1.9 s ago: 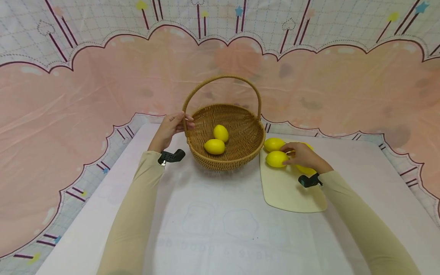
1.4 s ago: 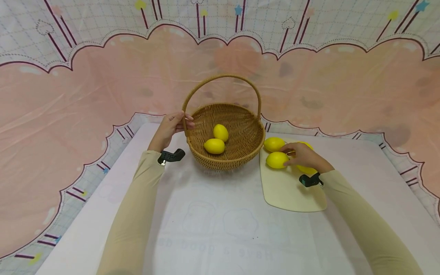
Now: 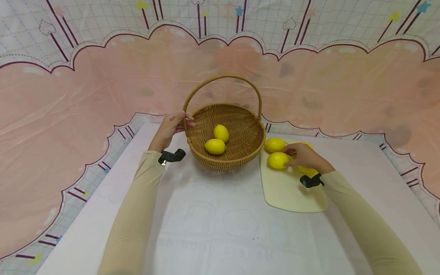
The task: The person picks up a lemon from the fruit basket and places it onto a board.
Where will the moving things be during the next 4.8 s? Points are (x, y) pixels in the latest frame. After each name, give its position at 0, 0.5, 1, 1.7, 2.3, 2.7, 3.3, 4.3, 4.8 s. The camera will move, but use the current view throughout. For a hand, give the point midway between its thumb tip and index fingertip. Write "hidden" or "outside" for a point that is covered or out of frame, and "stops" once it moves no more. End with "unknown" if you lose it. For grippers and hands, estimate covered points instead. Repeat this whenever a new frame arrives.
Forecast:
right hand: (278, 159) (278, 159) (279, 159) (283, 153) (272, 135) (249, 130) (223, 128) (215, 140) (216, 141)

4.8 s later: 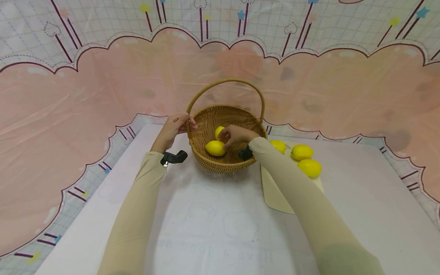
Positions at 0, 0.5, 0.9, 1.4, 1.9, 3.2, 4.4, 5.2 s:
yellow lemon: (216, 148) (216, 154) (218, 156) (219, 158) stops
right hand: (217, 143) (217, 149) (217, 151) (218, 153) (218, 156) (218, 158) stops

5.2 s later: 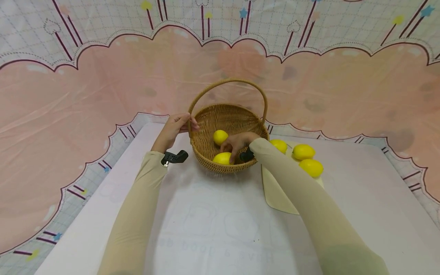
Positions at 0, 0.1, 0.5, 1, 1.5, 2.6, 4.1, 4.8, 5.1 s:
yellow lemon: (223, 159) (223, 158) (221, 157) (218, 149) (219, 140) (264, 144) (283, 183) stops
right hand: (220, 159) (220, 159) (219, 157) (216, 148) (218, 140) (262, 145) (281, 184) stops

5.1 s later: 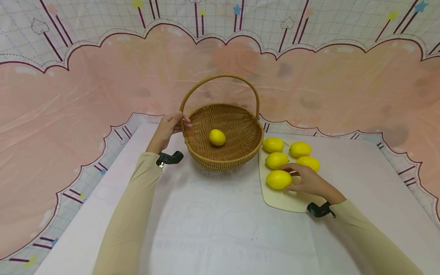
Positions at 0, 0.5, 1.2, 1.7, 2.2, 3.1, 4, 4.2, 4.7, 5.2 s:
right hand: (277, 180) (277, 180) (278, 181) (280, 185) (279, 180) (280, 183) (280, 179) (280, 178) (280, 178) (285, 168)

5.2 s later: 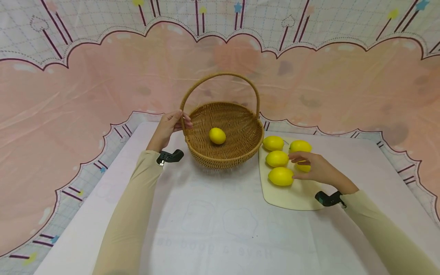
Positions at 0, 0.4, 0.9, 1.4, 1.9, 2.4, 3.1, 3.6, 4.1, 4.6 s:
yellow lemon: (217, 136) (217, 136) (217, 136) (217, 136) (217, 136) (218, 136) (216, 138) (219, 150) (219, 153) (220, 154)
left hand: (182, 115) (182, 115) (181, 115) (182, 114) (187, 105) (186, 106) stops
right hand: (285, 167) (279, 143) (244, 124) (221, 119) (212, 123) (212, 128) (215, 135) (216, 146) (216, 150) (214, 149)

